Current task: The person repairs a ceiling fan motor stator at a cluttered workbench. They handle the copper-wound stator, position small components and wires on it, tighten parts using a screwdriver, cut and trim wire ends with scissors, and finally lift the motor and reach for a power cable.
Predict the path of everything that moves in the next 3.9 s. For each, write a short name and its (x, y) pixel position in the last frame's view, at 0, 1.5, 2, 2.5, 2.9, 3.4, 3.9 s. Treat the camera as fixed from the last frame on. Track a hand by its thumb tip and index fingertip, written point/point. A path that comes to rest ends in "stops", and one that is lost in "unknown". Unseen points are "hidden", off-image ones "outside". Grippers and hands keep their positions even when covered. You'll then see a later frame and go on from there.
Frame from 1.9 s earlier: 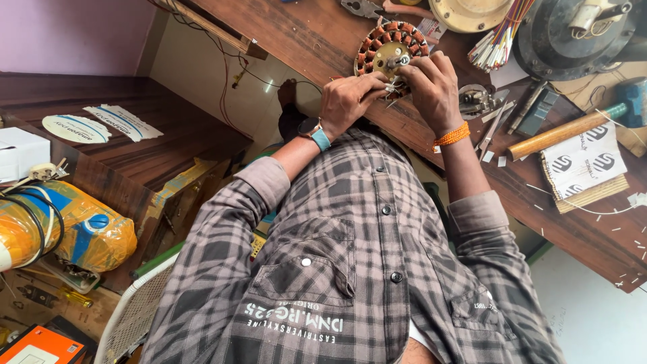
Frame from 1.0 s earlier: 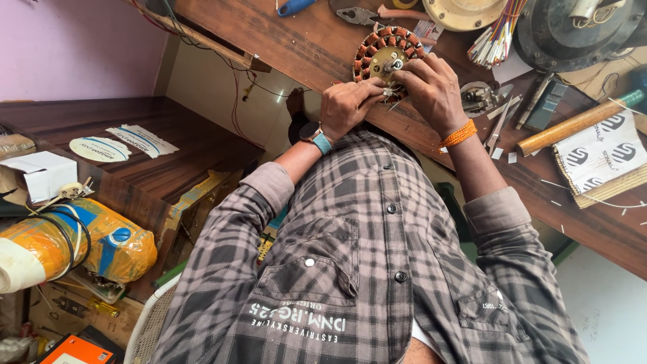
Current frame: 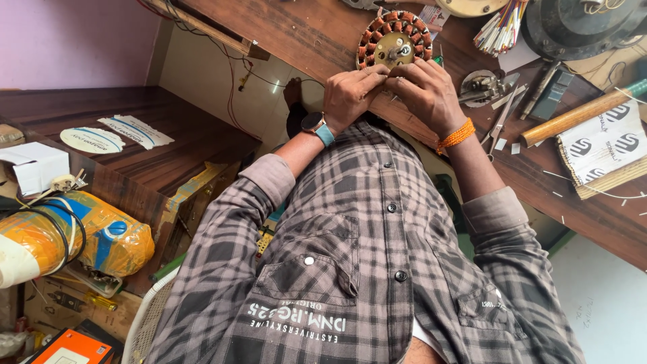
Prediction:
thin white tie strip: hidden hidden hidden (442, 60) (442, 60) (417, 71) (410, 100)
left hand: (385, 83)/(385, 74) (393, 85)/(392, 67) (391, 76)/(384, 75) (382, 56)/(380, 49) (368, 23)/(365, 40) (361, 72)/(359, 64) (373, 88)/(379, 73)
right hand: (392, 87)/(388, 82) (402, 70)/(409, 64) (401, 58)/(405, 62) (433, 85)/(428, 73) (446, 91)/(456, 71) (440, 81)/(450, 78) (423, 118)/(429, 118)

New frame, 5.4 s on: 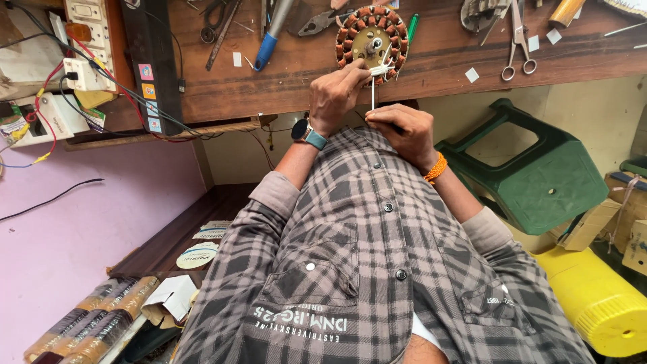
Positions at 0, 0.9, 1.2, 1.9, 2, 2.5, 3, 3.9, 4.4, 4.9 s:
copper-wound fan stator: (372, 43) (374, 40) (374, 38) (375, 32) (378, 30) (380, 24) (384, 18) (379, 25) stops
thin white tie strip: (373, 93) (363, 55) (362, 49) (361, 69) (364, 69) (358, 73) (368, 59) (377, 62) (380, 65) (369, 63)
left hand: (368, 77)/(365, 73) (366, 79)/(372, 70) (377, 74)/(371, 69) (382, 63)/(376, 58) (383, 61)/(377, 57) (390, 51)/(382, 49) (387, 51)/(386, 43) (383, 58)/(384, 49) (380, 61)/(382, 52) (382, 59)/(379, 52)
right hand: (369, 121)/(371, 116) (382, 86)/(380, 81) (380, 69)/(383, 61) (384, 21)/(369, 27) (388, 12)/(372, 21) outside/(384, 1) (421, 1)/outside (396, 34)/(389, 35) (394, 40)/(385, 41) (387, 61)/(380, 59)

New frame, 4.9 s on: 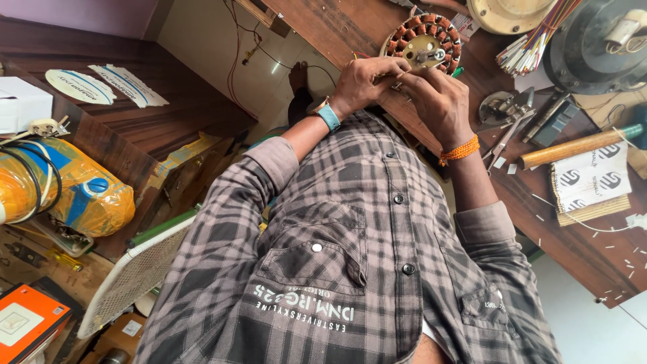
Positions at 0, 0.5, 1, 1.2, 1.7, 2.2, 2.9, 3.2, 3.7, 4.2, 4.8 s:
copper-wound fan stator: (424, 51) (428, 48) (430, 50) (429, 52) (427, 57) (422, 56) (417, 62) (422, 64) (429, 68) (426, 65) (419, 65)
thin white tie strip: (414, 70) (417, 77) (416, 73) (413, 75) (420, 83) (421, 80) (409, 79) (411, 85) (417, 86) (423, 88) (411, 82)
left hand: (401, 80)/(404, 72) (411, 76)/(410, 68) (418, 81)/(422, 60) (419, 82)/(418, 68) (410, 87)/(413, 64) (401, 86)/(401, 74) (399, 85)/(400, 75) (405, 86)/(405, 80) (413, 89)/(410, 83) (409, 87)/(406, 76) (409, 90)/(403, 84)
right hand: (406, 86)/(403, 78) (424, 68)/(426, 71) (420, 74)/(421, 73) (420, 75)/(420, 75) (426, 83)/(433, 79) (421, 88)/(425, 84) (405, 79)/(413, 81) (418, 77)/(419, 82) (431, 81)/(422, 93) (466, 89)/(454, 95) (419, 75)/(422, 80)

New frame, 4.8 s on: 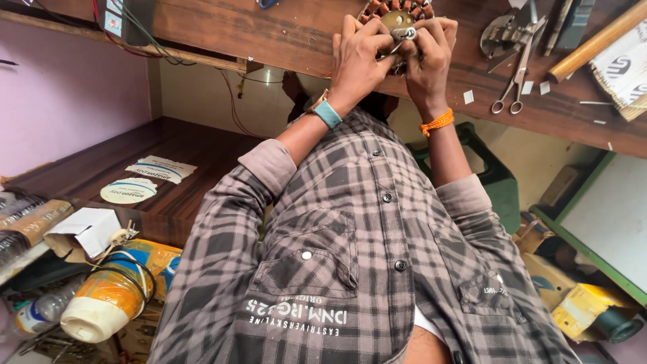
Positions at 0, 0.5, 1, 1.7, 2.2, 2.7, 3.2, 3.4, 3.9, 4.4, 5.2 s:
copper-wound fan stator: (397, 27) (393, 31) (387, 29) (386, 24) (390, 27) (390, 29) (388, 30) (389, 28) (380, 27) (378, 28) (388, 29)
steel scissors: (518, 77) (518, 77) (519, 68) (496, 101) (387, 99) (389, 96) (412, 95) (413, 103) (390, 97) (396, 96) (449, 60)
thin white tie strip: (396, 48) (396, 58) (382, 54) (385, 49) (383, 53) (389, 54) (389, 54) (390, 54) (378, 55) (374, 56) hidden
left hand: (397, 57)/(389, 54) (389, 62)/(390, 50) (377, 58)/(376, 46) (382, 46)/(376, 36) (374, 40)/(377, 37) (371, 56)/(372, 57) (351, 54)/(351, 52) (371, 71)/(374, 67) (370, 56)/(375, 50) (366, 60)/(369, 54) outside
right hand: (402, 39)/(407, 40) (424, 42)/(419, 49) (504, 85)/(523, 68) (482, 102)/(479, 92) (382, 113)/(375, 101) (390, 109)/(380, 88) (411, 103)/(401, 89) (412, 116)/(408, 96) (394, 109)/(383, 89) (401, 104)/(385, 88) (440, 81)/(456, 58)

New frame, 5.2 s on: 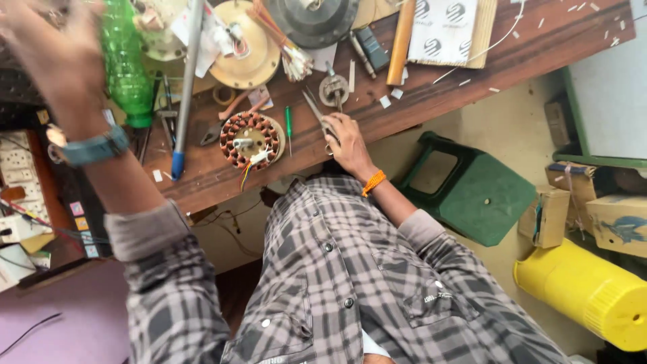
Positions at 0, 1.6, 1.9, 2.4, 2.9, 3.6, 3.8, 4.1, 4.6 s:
left hand: outside (281, 182)/(281, 177) (284, 195)/(283, 192) (283, 198)/(283, 196) (275, 183)/(276, 184) (258, 206)/(253, 204) (246, 224)/(241, 224) (259, 211)/(257, 209) (256, 198)/(259, 193)
right hand: (328, 137)/(325, 117) outside unknown

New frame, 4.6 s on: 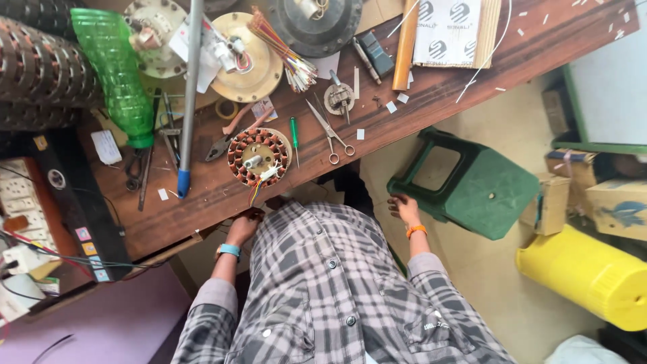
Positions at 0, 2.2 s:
right hand: (390, 189)/(384, 185) (319, 147)/(310, 143)

